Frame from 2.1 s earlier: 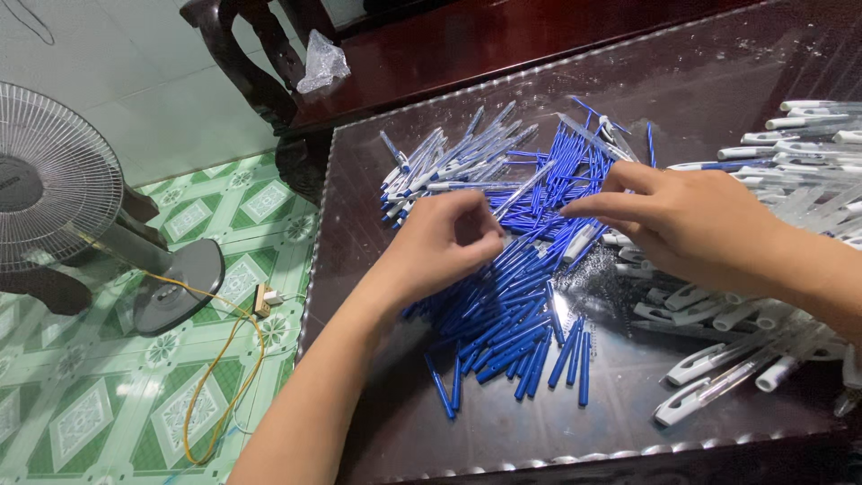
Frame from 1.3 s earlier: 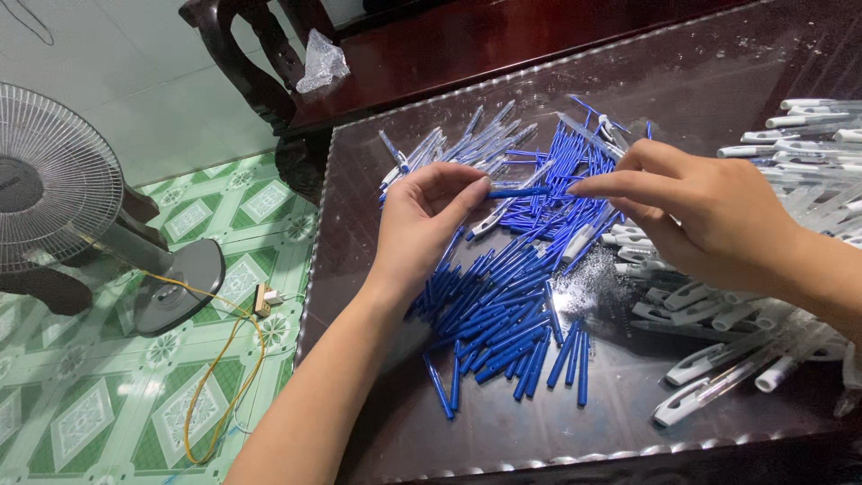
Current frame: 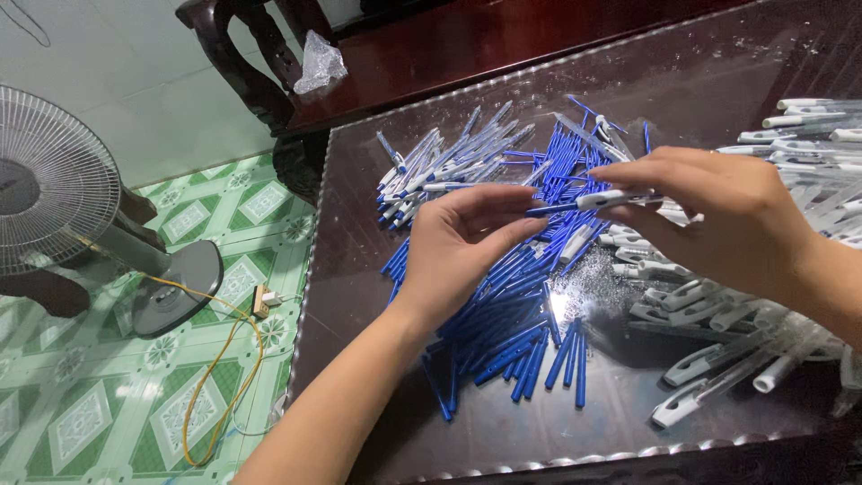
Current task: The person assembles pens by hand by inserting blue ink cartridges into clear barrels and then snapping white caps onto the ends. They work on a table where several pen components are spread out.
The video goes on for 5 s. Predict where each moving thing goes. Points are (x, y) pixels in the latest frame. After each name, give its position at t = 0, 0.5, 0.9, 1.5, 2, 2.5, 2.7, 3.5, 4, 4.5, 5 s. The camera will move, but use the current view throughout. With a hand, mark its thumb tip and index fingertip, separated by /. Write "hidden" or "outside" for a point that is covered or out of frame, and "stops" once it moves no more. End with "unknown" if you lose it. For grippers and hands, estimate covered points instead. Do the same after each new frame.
clear pen barrel with white clip: (630, 197) (622, 232) (612, 244) (622, 237) (570, 196) (433, 177) hidden hidden hidden hidden hidden
dark blue pen tube: (552, 210) (566, 234) hidden hidden hidden hidden hidden hidden hidden hidden hidden
clear pen barrel with white clip: hidden hidden hidden hidden hidden hidden hidden (692, 174) (651, 172) (628, 201) (620, 205)
left hand: (543, 228)/(537, 197) (562, 235)/(552, 253) (558, 222)/(545, 279) (557, 239)/(555, 292) (510, 204)/(518, 238) (408, 201)/(382, 206) (446, 209)/(454, 192) (561, 312)/(557, 295) (583, 331)/(563, 313) (557, 230)/(550, 233) (551, 232)/(540, 234)
right hand: (608, 221)/(599, 179) (593, 242)/(579, 213) (597, 247)/(581, 228) (596, 252)/(584, 208) (603, 235)/(591, 135) (671, 209)/(672, 192) (684, 203)/(682, 194) (678, 174)/(692, 170) (645, 189)/(623, 167) (622, 221)/(591, 202) (617, 225)/(586, 207)

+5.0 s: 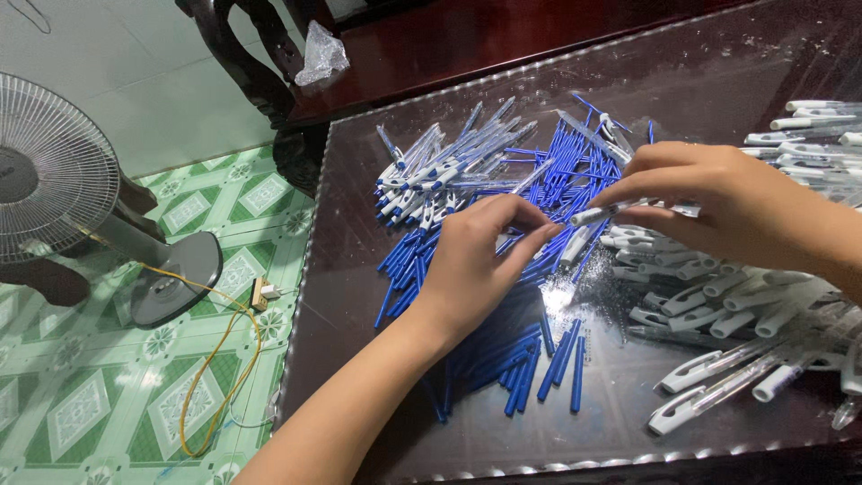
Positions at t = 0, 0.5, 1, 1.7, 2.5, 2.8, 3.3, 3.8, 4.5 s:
clear pen barrel with white clip: (628, 206) (637, 163) (700, 149) (643, 180) (639, 184) (628, 192) hidden hidden hidden
left hand: (557, 232)/(545, 234) (540, 231)/(519, 216) (522, 224)/(505, 230) (472, 177)/(470, 189) (466, 167)/(478, 197) (511, 189)/(520, 207) (495, 263)/(478, 245) (493, 244)/(478, 241) (529, 232)/(518, 230)
right hand: (624, 226)/(593, 207) (646, 176)/(624, 152) (702, 121)/(667, 167) (629, 169)/(625, 211) (617, 196)/(604, 176) (613, 204)/(580, 175) (646, 220)/(565, 209) (630, 218)/(559, 211) (608, 220)/(556, 208)

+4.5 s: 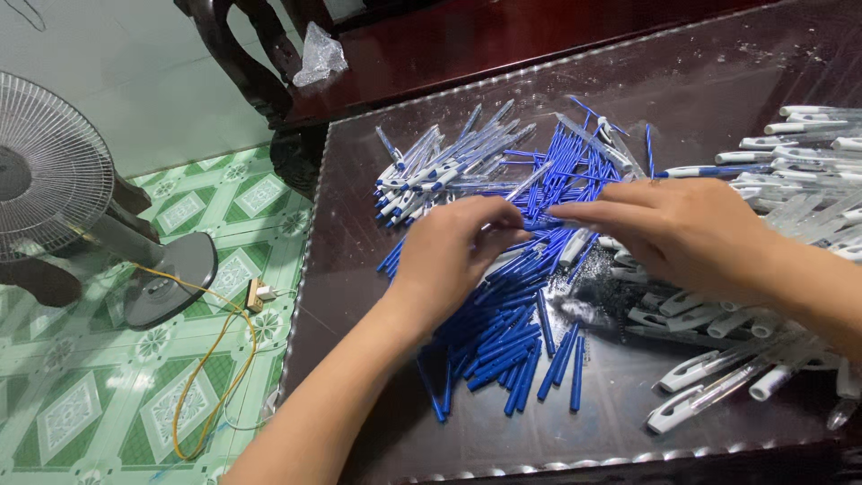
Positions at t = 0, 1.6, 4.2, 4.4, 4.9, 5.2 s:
left hand: (529, 234)/(519, 232) (405, 170)/(390, 200) unknown
right hand: (608, 222)/(556, 211) (659, 164)/(660, 90) (668, 210)/(656, 173) (668, 208)/(661, 184) (673, 197)/(680, 195) (670, 202)/(676, 199)

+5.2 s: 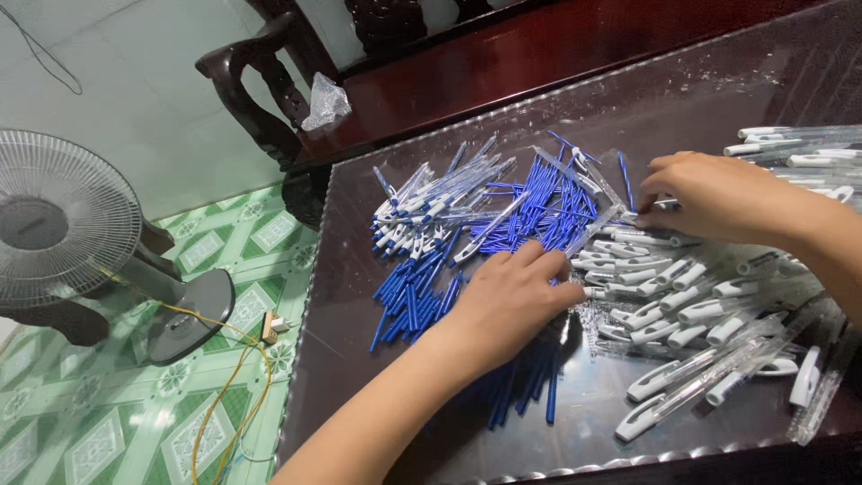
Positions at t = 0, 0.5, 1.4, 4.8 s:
clear pen barrel with white clip: hidden (630, 208) (584, 237) hidden
left hand: (552, 302)/(565, 298) (520, 240)/(523, 236) (493, 245)/(498, 264) (492, 265)/(486, 257)
right hand: (640, 223)/(648, 220) (608, 218)/(592, 216) (567, 249)/(556, 234) unknown

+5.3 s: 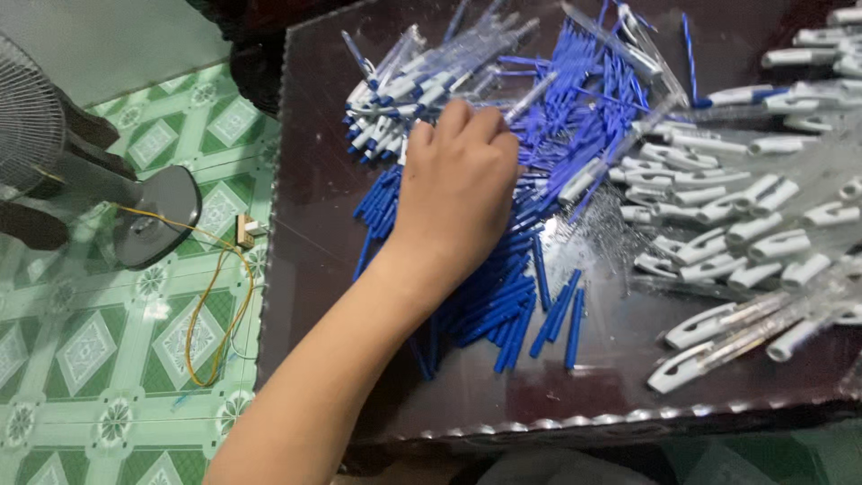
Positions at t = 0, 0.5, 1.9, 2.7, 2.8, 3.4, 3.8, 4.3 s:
dark blue pen tube: hidden hidden hidden (522, 174) (522, 174) (521, 171) (523, 171) (554, 154)
left hand: (507, 179)/(501, 167) (484, 91)/(466, 100) (461, 215)/(439, 208) (510, 176)/(502, 172) (510, 175)/(503, 172) (512, 177)/(511, 169) (512, 172)/(511, 170) (561, 163)/(552, 155)

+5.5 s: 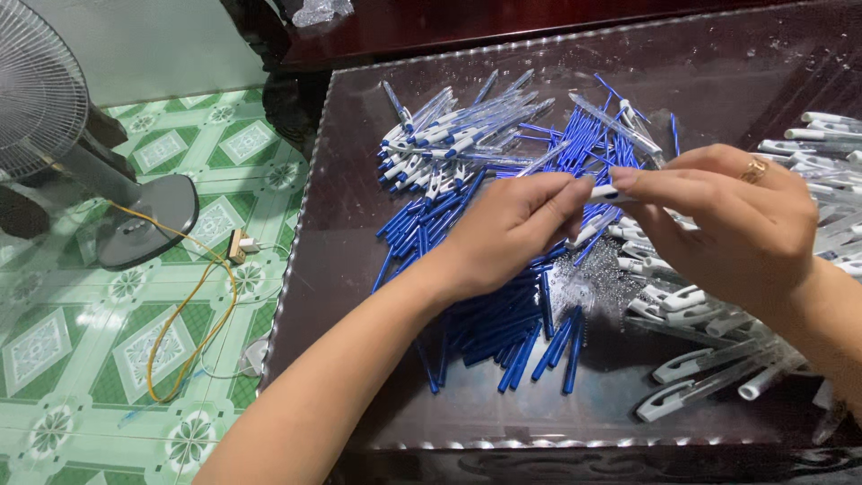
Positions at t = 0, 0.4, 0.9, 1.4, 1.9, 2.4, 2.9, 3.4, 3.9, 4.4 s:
clear pen barrel with white clip: (641, 197) (634, 200) (431, 125) hidden hidden hidden hidden hidden hidden hidden
clear pen barrel with white clip: hidden hidden hidden hidden hidden (751, 139) (688, 198) (684, 192) (664, 196) (672, 170)
clear pen barrel with white clip: (612, 216) (612, 216) (612, 216) (612, 216) (653, 214) (637, 216) stops
left hand: (589, 186)/(572, 239) (577, 185)/(582, 225) (380, 127)/(368, 154) (422, 138)/(392, 131) (589, 300)/(563, 266) (588, 290)/(577, 270) (590, 243)/(584, 239) (587, 225)/(581, 225) (591, 197)/(590, 188) (524, 198)/(507, 182)
right hand: (630, 187)/(626, 179) (619, 191)/(604, 172) (685, 202)/(694, 192) (687, 216)/(693, 204) (699, 203)/(702, 202) (749, 156)/(732, 143) (684, 219)/(659, 205) (679, 210)/(655, 196) (658, 214)/(628, 200) (663, 192)/(645, 176)

